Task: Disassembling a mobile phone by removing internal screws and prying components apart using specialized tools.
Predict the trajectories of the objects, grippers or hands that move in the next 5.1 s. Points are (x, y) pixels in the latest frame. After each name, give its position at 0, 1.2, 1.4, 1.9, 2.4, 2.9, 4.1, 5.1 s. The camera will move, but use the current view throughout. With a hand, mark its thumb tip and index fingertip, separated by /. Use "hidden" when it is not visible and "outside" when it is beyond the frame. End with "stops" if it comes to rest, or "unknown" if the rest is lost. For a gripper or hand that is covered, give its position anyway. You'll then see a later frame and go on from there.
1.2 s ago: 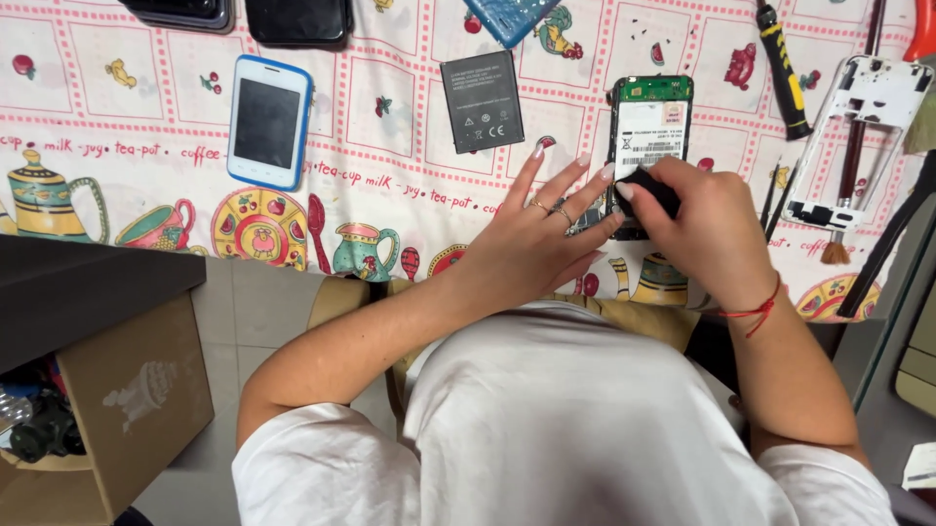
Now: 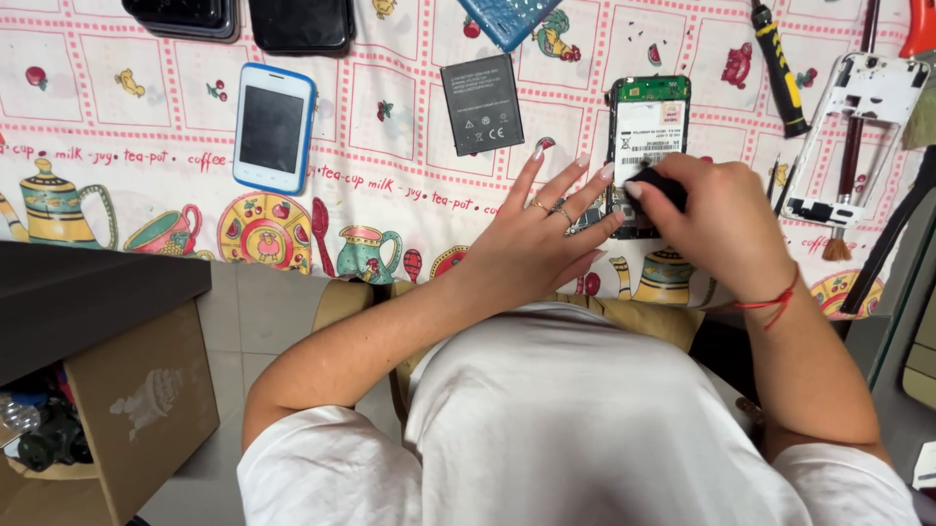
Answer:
right hand: (639, 188)/(656, 190) (640, 187)/(666, 205) (642, 189)/(672, 207) (643, 190)/(681, 208) (637, 191)/(672, 209) (633, 190)/(666, 206) (634, 187)/(668, 203) (636, 185)/(671, 197)

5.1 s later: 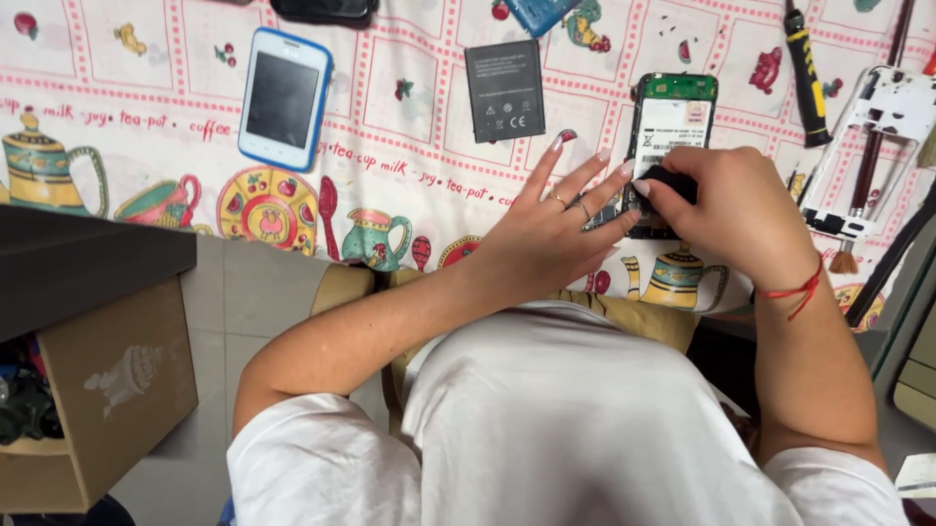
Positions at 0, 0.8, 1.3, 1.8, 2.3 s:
right hand: (652, 187)/(686, 201) (648, 188)/(672, 201) (647, 190)/(664, 199) (644, 189)/(667, 198) (654, 189)/(670, 189)

